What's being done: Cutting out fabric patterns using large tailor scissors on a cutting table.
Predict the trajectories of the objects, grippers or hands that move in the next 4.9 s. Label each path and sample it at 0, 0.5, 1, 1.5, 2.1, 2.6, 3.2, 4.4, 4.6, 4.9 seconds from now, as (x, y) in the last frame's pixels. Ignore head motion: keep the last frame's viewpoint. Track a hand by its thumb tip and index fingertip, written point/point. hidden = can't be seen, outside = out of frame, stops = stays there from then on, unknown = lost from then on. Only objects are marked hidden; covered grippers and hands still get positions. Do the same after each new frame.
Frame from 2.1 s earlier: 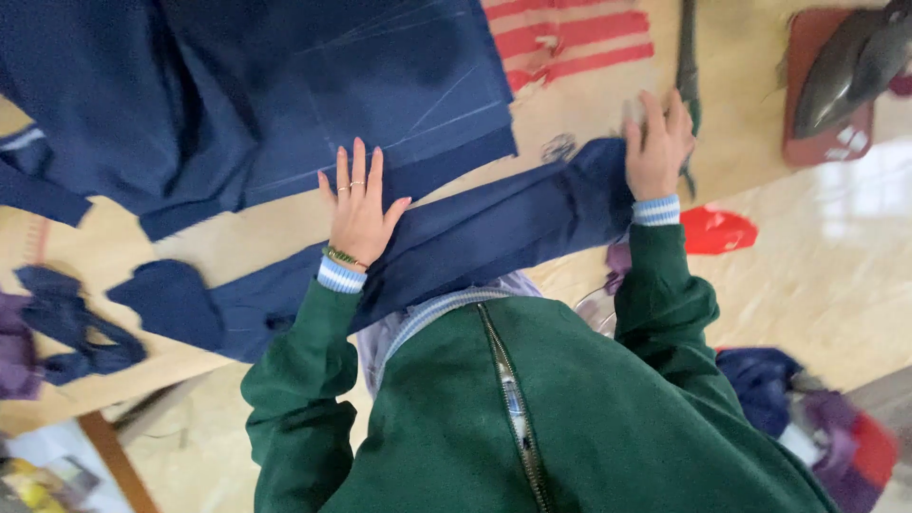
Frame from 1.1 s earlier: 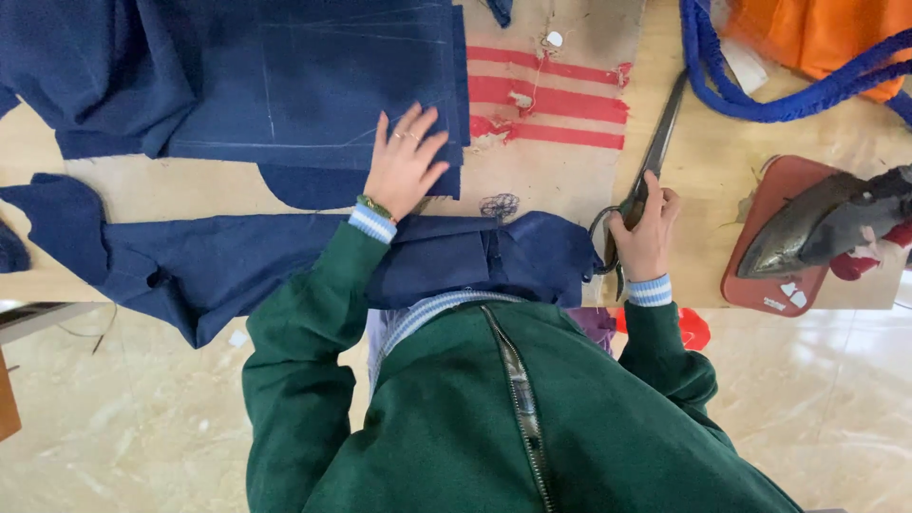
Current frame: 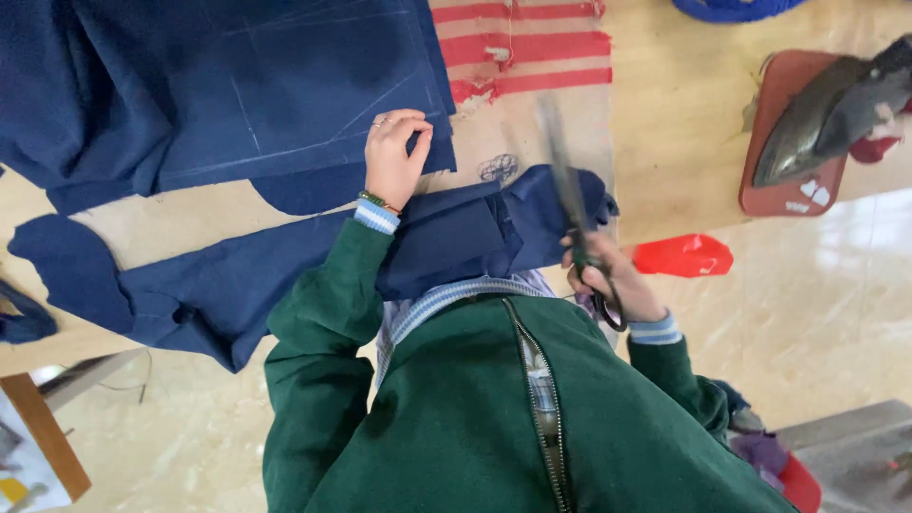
large tailor scissors: (574, 214) (505, 260) (482, 234) (473, 223) (470, 222) (465, 210) (464, 213) (451, 177) stops
left hand: (427, 130)/(428, 130) (444, 168)/(442, 154) (444, 162)/(446, 156) (432, 149)/(439, 147) (439, 162)/(440, 160) (439, 162)/(441, 162) (439, 160)/(442, 161) (431, 160)/(435, 160) stops
right hand: (591, 265)/(564, 238) (531, 291)/(501, 276) (502, 271)/(490, 247) (482, 254)/(472, 252) (492, 260)/(469, 255) (472, 239)/(469, 229) (471, 245)/(463, 247) (464, 208)/(452, 202) stops

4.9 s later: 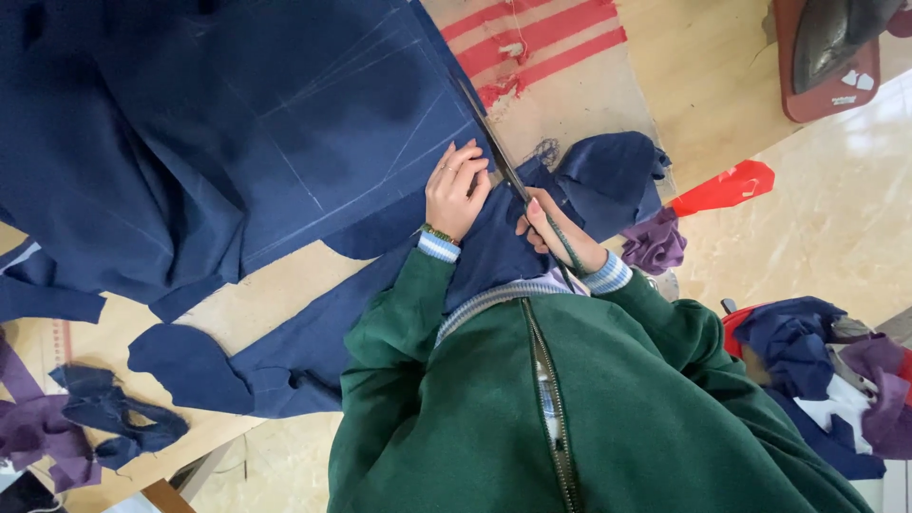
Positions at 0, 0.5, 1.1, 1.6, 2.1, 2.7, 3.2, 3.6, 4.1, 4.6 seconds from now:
large tailor scissors: (513, 175) (509, 172) (509, 170) (507, 168) (507, 163) (504, 167) (497, 156) (511, 177) stops
left hand: (483, 166)/(487, 163) (484, 166)/(489, 165) (483, 165)/(486, 163) (559, 268)/(577, 216) (541, 241)/(558, 205) (594, 251)/(621, 222) (573, 228)/(590, 204) (482, 170)/(475, 148) (473, 162)/(476, 156) (470, 161)/(473, 154)

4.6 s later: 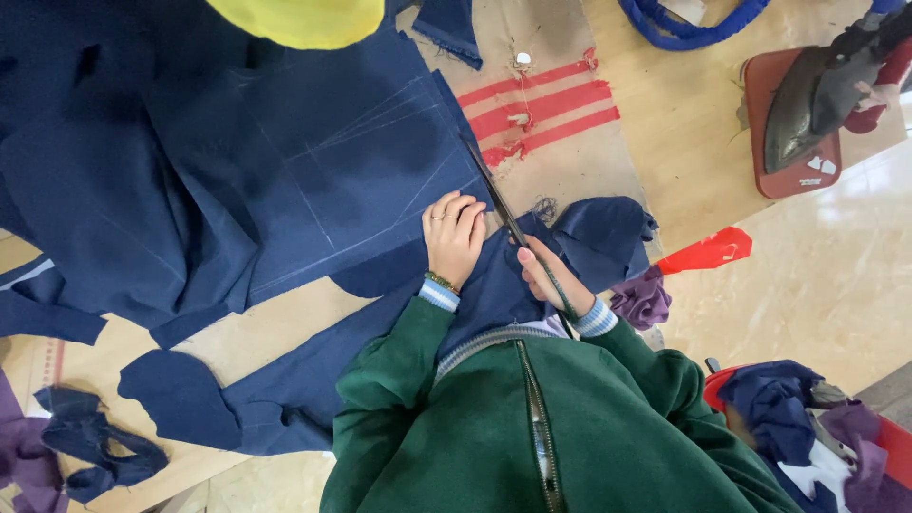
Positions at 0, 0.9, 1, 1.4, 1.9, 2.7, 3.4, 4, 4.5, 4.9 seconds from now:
large tailor scissors: (513, 228) (502, 207) (502, 207) (503, 204) (493, 186) (486, 171) (486, 171) (511, 185) (578, 201) (587, 181)
left hand: (480, 211)/(482, 205) (480, 211)/(484, 207) (480, 211)/(484, 207) (480, 212)/(484, 207) (481, 214)/(484, 208) (480, 214)/(483, 209) (479, 215)/(482, 210) (512, 235)/(505, 222) (527, 242)/(519, 229) (508, 216)/(492, 206)
right hand: (524, 250)/(517, 240) (519, 227)/(503, 241) (516, 231)/(506, 246) (516, 220)/(512, 213) (503, 207)/(490, 209) (491, 186)/(486, 184) (503, 186)/(491, 205) (525, 192)/(509, 201) (614, 198)/(586, 215) (632, 173)/(597, 185)

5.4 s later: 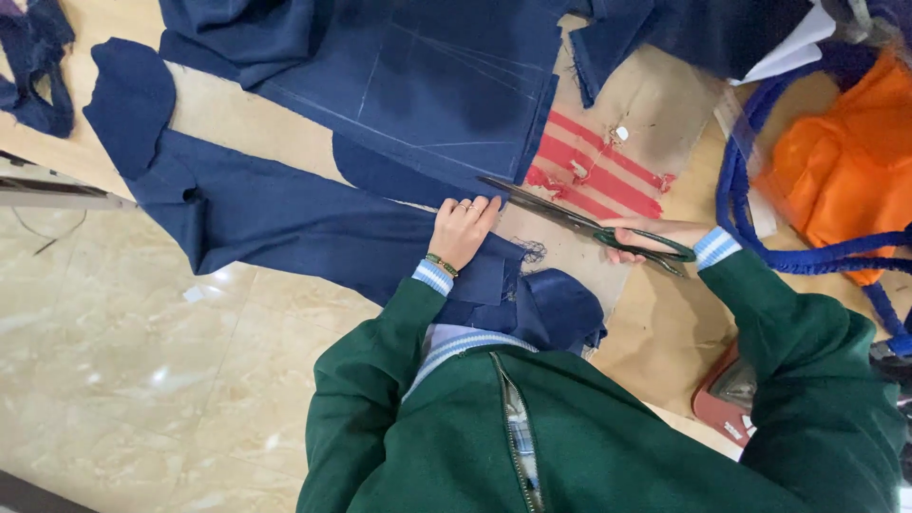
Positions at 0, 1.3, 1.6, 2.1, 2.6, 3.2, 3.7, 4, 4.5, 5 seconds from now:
large tailor scissors: (581, 225) (547, 205) (542, 204) (512, 193) (494, 186) (478, 181) (467, 177) (450, 169) (444, 166) (442, 170)
right hand: (612, 232)/(603, 256) (570, 219)/(546, 210) (557, 212)/(554, 230) (530, 202)/(516, 202) (507, 195)/(507, 205) (486, 192)/(503, 204) (471, 189)/(491, 201) (458, 183)/(474, 192) (450, 176)/(469, 190) (445, 182)/(464, 189)

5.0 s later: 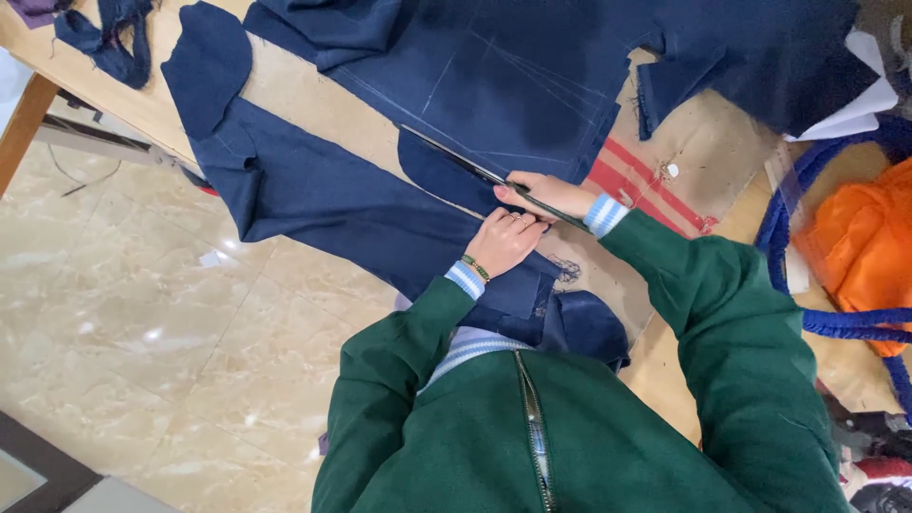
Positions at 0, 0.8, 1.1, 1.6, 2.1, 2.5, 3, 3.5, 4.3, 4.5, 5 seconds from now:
large tailor scissors: (490, 178) (655, 228) stops
large chalk-marked navy garment: (396, 40) (396, 40) (396, 40) (396, 40) outside outside outside outside stops
curved navy fabric offcut: (442, 175) (547, 241) (543, 235) (562, 241) (614, 279) (615, 262) stops
thin navy fabric strip: (600, 144) (600, 144) (600, 144) (600, 144) (600, 144) (600, 144) (600, 144) (594, 151) (640, 95) (655, 66) (634, 78)
left hand: (543, 229)/(541, 229) (584, 307)/(593, 300) (473, 181)/(482, 165) (424, 127)/(428, 120) (449, 143)/(454, 132) (459, 25)/(458, 20) outside (407, 122)/(421, 117) stops
right hand: (496, 191)/(510, 200) (627, 263)/(664, 249) (631, 266)/(670, 252) (571, 252)/(582, 251) (578, 209)/(596, 209) (566, 180)/(585, 180) (572, 188)/(590, 186) (583, 173)/(591, 182) (669, 93)/(666, 90) (729, 38)/(725, 37) (628, 96)/(617, 129)

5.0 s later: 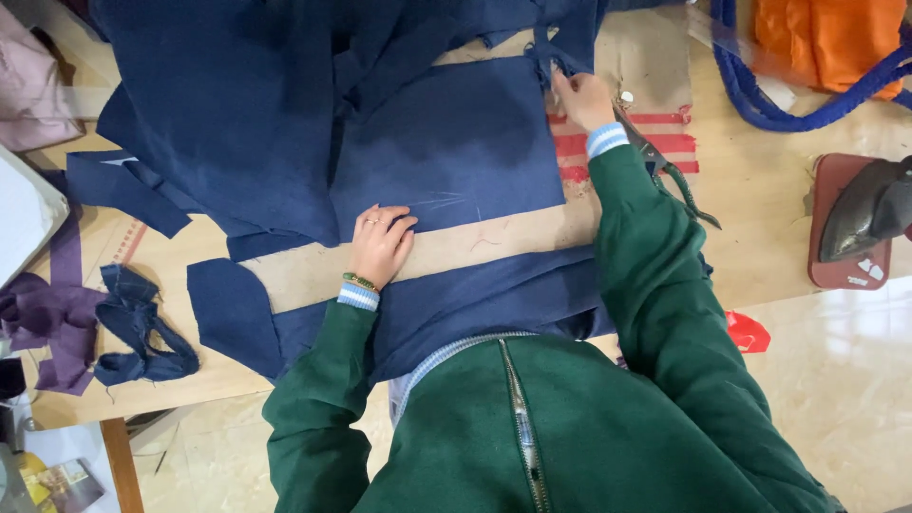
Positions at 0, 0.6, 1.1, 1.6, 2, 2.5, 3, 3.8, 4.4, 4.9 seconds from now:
large tailor scissors: (648, 152) (648, 152) (648, 152) (639, 172) (655, 189) (710, 194) (680, 238) (373, 354) (343, 320) (340, 299)
large chalk-marked navy garment: (256, 107) (256, 107) (256, 107) (256, 107) (256, 107) (256, 107) (256, 107) (256, 107) (203, 90) (198, 92)
thin navy fabric strip: (543, 54) (539, 55) (556, 68) (556, 87) (556, 87) (556, 87) (556, 87) hidden hidden hidden
left hand: (409, 228)/(415, 221) (409, 230)/(415, 222) (406, 211)/(406, 211) (378, 223)/(379, 224) (378, 215)/(379, 216) (384, 242)/(397, 226) (373, 236)/(394, 223) (367, 230)/(376, 222) (355, 112)/(352, 76) (342, 97)/(336, 61)
right hand: (552, 73)/(561, 102) (545, 74)/(547, 41) (561, 100)/(571, 68) (670, 198)/(684, 172) (683, 221)/(691, 186) (728, 210)/(747, 185) (682, 252)/(700, 220) (445, 362)/(426, 349) (408, 337)/(408, 310) (400, 321)/(402, 301)

